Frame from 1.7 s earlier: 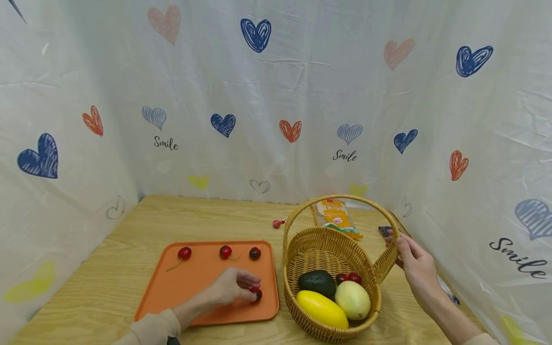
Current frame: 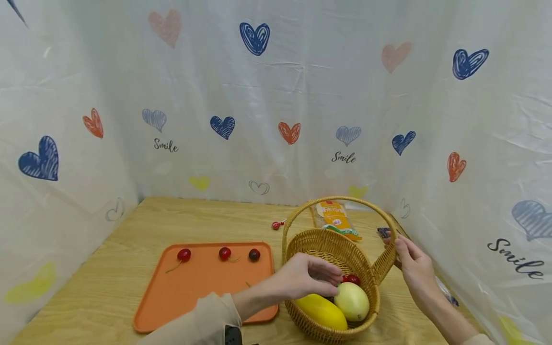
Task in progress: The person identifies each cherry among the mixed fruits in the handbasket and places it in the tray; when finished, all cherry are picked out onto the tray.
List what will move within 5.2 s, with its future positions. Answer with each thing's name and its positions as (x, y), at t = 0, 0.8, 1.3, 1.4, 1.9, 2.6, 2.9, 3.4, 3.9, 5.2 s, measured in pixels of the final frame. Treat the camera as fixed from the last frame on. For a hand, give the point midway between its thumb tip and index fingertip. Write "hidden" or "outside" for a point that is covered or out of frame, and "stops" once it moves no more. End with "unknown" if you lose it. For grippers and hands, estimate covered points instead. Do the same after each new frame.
red cherry: (344, 279) (344, 279) (344, 279) (344, 279) (344, 279) hidden hidden hidden (348, 259) (340, 287)
left hand: (340, 286) (355, 251) (358, 243) (357, 243) (354, 262) (347, 280) (344, 281) (347, 278) (353, 258) (344, 285)

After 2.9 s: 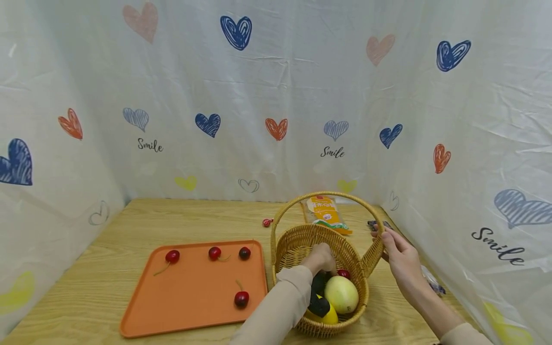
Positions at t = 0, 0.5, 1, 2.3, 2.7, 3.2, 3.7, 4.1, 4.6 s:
red cherry: hidden hidden (336, 254) (328, 283) (289, 275) (226, 282) (217, 289) stops
left hand: (334, 276) (337, 272) (342, 252) (332, 280) (293, 273) (229, 275) (217, 284) (217, 290) (216, 271)

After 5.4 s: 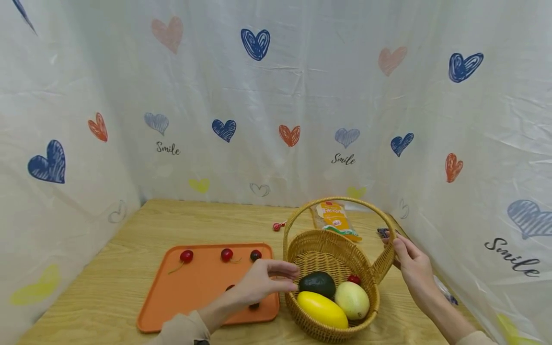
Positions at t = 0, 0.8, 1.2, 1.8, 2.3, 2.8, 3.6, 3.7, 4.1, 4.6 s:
red cherry: (354, 280) (354, 280) (354, 280) (354, 280) (354, 280) hidden hidden hidden hidden (344, 266)
left hand: (296, 280) (362, 286) (363, 267) (359, 255) (358, 260) (360, 272) (361, 282) (362, 282) (360, 281) (350, 263)

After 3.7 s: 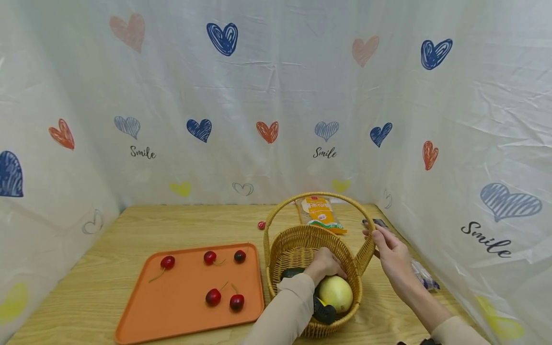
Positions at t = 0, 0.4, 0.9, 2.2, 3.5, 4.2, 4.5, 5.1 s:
red cherry: hidden hidden (326, 261) (311, 264) (219, 282) (165, 286) (157, 298) (156, 298)
left hand: (344, 276) (343, 275) (332, 258) (321, 262) (229, 274) (175, 277) (168, 290) (166, 290)

